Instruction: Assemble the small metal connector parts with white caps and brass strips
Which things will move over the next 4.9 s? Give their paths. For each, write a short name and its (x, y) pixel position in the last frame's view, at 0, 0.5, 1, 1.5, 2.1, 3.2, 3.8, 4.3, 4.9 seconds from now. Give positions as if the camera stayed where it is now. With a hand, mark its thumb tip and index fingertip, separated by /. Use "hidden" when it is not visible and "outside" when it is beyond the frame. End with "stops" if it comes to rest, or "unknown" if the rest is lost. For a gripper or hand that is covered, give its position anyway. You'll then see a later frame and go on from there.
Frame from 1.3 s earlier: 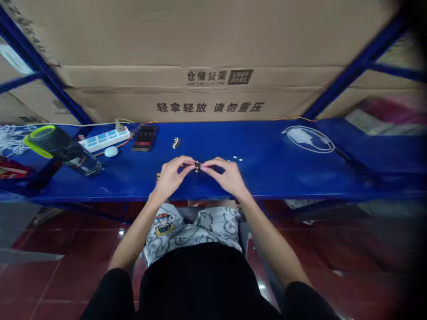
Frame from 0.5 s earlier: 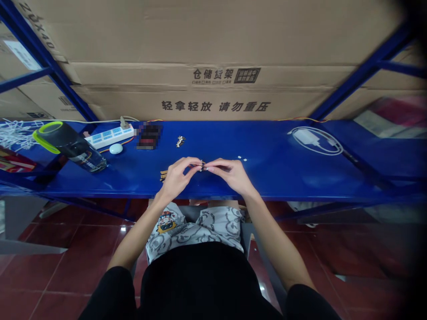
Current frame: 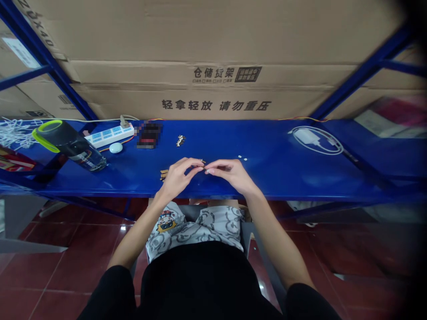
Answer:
left hand: (203, 169)/(205, 167) (203, 168)/(204, 166) (205, 170)/(205, 166) (203, 168)/(204, 167) (196, 165)/(199, 161) (192, 168)/(201, 163) (193, 168)/(201, 163) (193, 167)/(199, 162) (192, 166)/(197, 160)
right hand: (209, 171)/(206, 168) (208, 166)/(208, 168) (206, 169)/(205, 169) (207, 167)/(205, 168) (207, 159)/(206, 161) (204, 158)/(201, 160) (208, 160)/(204, 162) (212, 164)/(204, 165) (217, 167)/(211, 157)

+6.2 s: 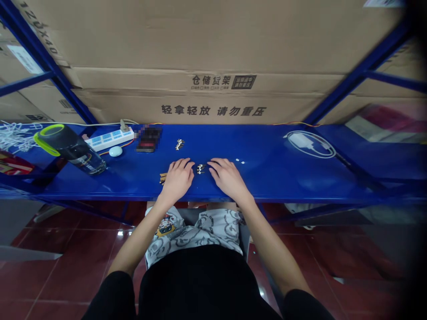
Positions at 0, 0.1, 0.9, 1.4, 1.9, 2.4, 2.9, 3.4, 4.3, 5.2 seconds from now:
brass connector assembly with white caps: (200, 169) (200, 169) (199, 167) (193, 153) (188, 141) stops
right hand: (211, 168)/(206, 163) (211, 168)/(205, 163) (200, 170)/(196, 168) unknown

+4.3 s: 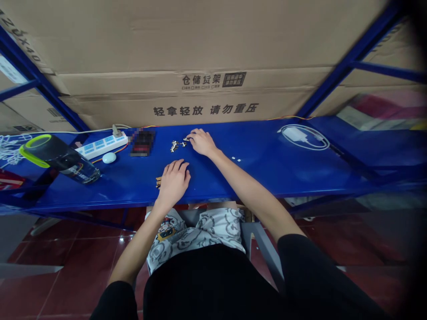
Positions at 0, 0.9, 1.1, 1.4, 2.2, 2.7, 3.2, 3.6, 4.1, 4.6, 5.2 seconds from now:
small white cap: hidden hidden hidden hidden hidden hidden (224, 173) (224, 173) (223, 173) (200, 171) (201, 170)
left hand: (187, 171)/(189, 164) (187, 171)/(189, 164) (187, 170)/(189, 164) (187, 171)/(189, 164) (187, 170)/(189, 164) (187, 170)/(189, 164) (187, 171)/(189, 164) (187, 171)/(189, 164) (187, 171)/(189, 164) (187, 171)/(189, 164) (159, 174)/(160, 174)
right hand: (192, 139)/(187, 139) (186, 145)/(182, 145) (187, 146)/(184, 146) (186, 147)/(184, 146) (188, 143)/(185, 143) (185, 143)/(182, 143) (206, 128)/(201, 126) (226, 170)/(224, 170) (225, 173)/(222, 176) (202, 172)/(200, 173) (204, 169)/(201, 171)

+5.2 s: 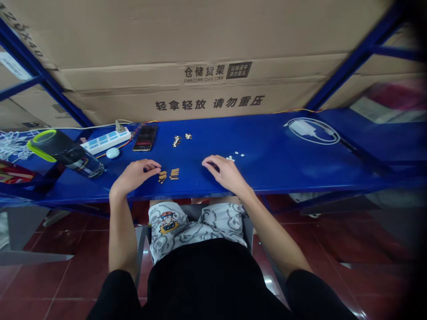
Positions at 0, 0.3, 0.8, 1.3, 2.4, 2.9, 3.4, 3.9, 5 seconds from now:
small white cap: (203, 164) (203, 164) (201, 164) (202, 164) (204, 166) (202, 166) (202, 164) (200, 167) (198, 172)
thin brass strip: (163, 172) (163, 172) (161, 168) (161, 165) (200, 165) (200, 166) (200, 165) (199, 167) (201, 172)
left hand: (161, 168)/(162, 168) (162, 171)/(162, 171) (159, 166)/(160, 168) (159, 164)/(158, 166) (198, 164)/(198, 168) (199, 165)/(200, 170) (198, 164)/(199, 168) (197, 166)/(198, 169) (189, 167)/(195, 160)

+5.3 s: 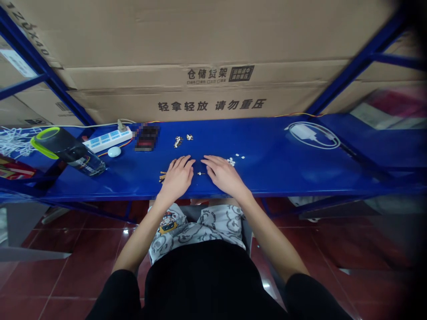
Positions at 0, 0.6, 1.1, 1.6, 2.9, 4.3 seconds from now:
left hand: (191, 168)/(195, 160) (191, 168)/(195, 160) (191, 168)/(195, 160) (191, 168)/(195, 160) (191, 168)/(195, 160) (161, 165)/(161, 167)
right hand: (208, 167)/(200, 161) (208, 167)/(200, 161) (208, 167)/(199, 161) (208, 167)/(199, 161) (214, 159)/(210, 159) (213, 159)/(208, 158)

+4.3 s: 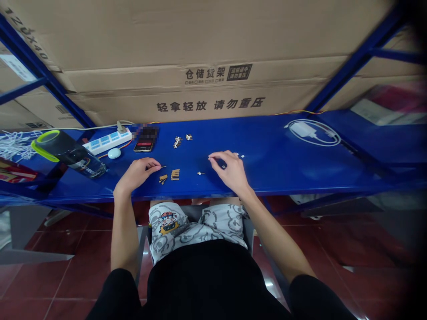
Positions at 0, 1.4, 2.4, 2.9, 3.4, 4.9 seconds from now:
small white cap: (209, 157) (203, 166) (200, 165) (200, 170) stops
thin brass strip: (163, 166) (201, 166) (199, 165) (202, 172) stops
left hand: (161, 166)/(161, 168) (203, 166)/(203, 168) (199, 163)/(200, 165) (196, 164)/(198, 166) (198, 170)/(200, 168) (202, 174)/(200, 174)
right hand: (212, 158)/(207, 158) (207, 167)/(204, 167) (204, 169)/(202, 161) (210, 167)/(203, 169) (203, 169)/(205, 172) (204, 169)/(202, 172)

